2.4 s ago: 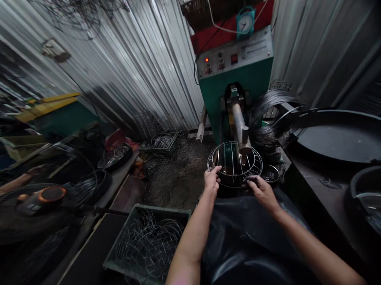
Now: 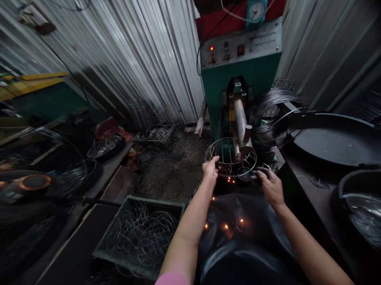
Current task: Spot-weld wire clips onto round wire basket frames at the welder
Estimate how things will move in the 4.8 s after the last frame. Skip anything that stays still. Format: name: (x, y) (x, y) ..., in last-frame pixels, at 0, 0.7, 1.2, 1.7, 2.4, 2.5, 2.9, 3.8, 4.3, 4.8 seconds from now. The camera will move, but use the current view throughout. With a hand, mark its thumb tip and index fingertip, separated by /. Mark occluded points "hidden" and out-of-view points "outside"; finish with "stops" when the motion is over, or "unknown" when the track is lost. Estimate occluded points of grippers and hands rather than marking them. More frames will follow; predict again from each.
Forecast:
right hand: (257, 172)/(255, 170) (272, 204)/(272, 202) (266, 185)/(264, 184) (242, 174)/(240, 173) (244, 169)/(243, 170) (244, 168)/(243, 169) (251, 169)/(248, 168) (249, 175)/(250, 175) (243, 172)/(241, 171) (245, 171)/(242, 171)

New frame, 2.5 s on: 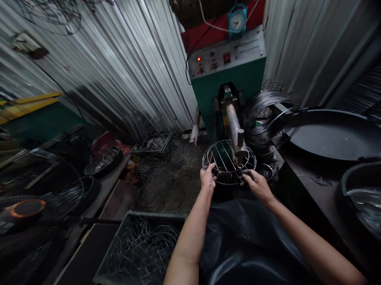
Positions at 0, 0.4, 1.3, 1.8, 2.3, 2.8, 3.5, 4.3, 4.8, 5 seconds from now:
right hand: (243, 174)/(241, 175) (250, 174)/(247, 173) (248, 180)/(250, 180) (242, 178)/(240, 176) (243, 176)/(241, 176) (241, 173)/(240, 174) (262, 187)/(257, 183) (251, 176)/(250, 172) (242, 177)/(240, 176) (242, 177)/(241, 176)

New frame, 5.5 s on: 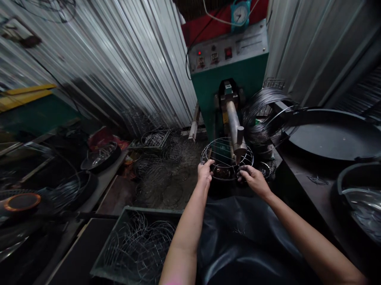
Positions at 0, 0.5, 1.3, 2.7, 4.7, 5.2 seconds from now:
left hand: (215, 160)/(209, 162) (211, 156)/(205, 160) (216, 160)/(208, 161) (203, 160)/(206, 166) (215, 155)/(209, 159) (213, 161)/(207, 161)
right hand: (238, 169)/(238, 171) (241, 177)/(237, 173) (239, 173)/(237, 172) (248, 196)/(245, 194) unknown

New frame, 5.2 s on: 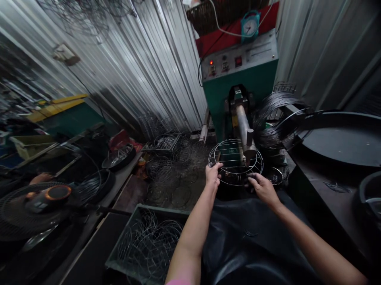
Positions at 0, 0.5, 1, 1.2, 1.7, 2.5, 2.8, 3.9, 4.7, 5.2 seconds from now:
right hand: (246, 176)/(246, 176) (248, 174)/(248, 176) (247, 170)/(247, 172) (247, 169)/(247, 172) (265, 198)/(261, 197) (243, 178)/(240, 178) (246, 175)/(243, 175) (248, 172)/(246, 173) (255, 234)/(252, 235) (273, 235)/(270, 239)

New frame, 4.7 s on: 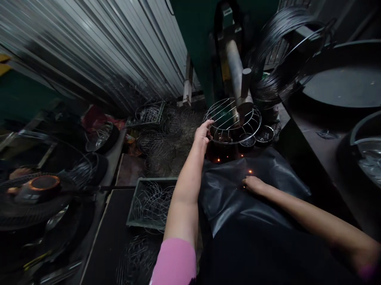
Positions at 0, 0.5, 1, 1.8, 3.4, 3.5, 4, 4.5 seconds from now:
round wire basket frame: (233, 121) (231, 121) (230, 121) (230, 121) (232, 120) (232, 120) (237, 122) (241, 125)
right hand: (248, 185)/(246, 187) (265, 184)/(262, 187) unknown

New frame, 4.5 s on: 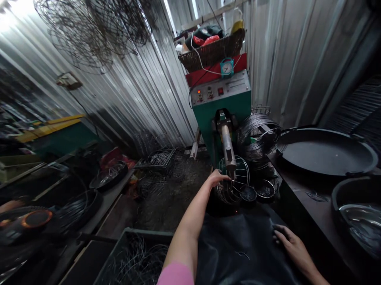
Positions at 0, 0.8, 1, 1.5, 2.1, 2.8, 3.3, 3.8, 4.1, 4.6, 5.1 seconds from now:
round wire basket frame: (233, 179) (231, 190) (231, 191) (233, 192) (234, 196) (233, 194) stops
left hand: (231, 180)/(225, 174) (233, 197)/(225, 185) (233, 197)/(225, 186) (235, 199)/(228, 188) (233, 197)/(228, 192) (232, 192)/(230, 195) (226, 193)/(223, 188) (232, 203)/(231, 192) (232, 201)/(231, 189) (232, 200)/(229, 187) (235, 200)/(228, 187)
right hand: (276, 230)/(271, 226) (240, 187)/(240, 189) (240, 188)/(241, 191) (239, 189)/(241, 193) (242, 197)/(244, 200) (238, 190)/(240, 193) (246, 198)/(246, 196) (243, 199)/(244, 201) (240, 190)/(241, 193) (238, 190)/(240, 193) (241, 193)/(243, 196)

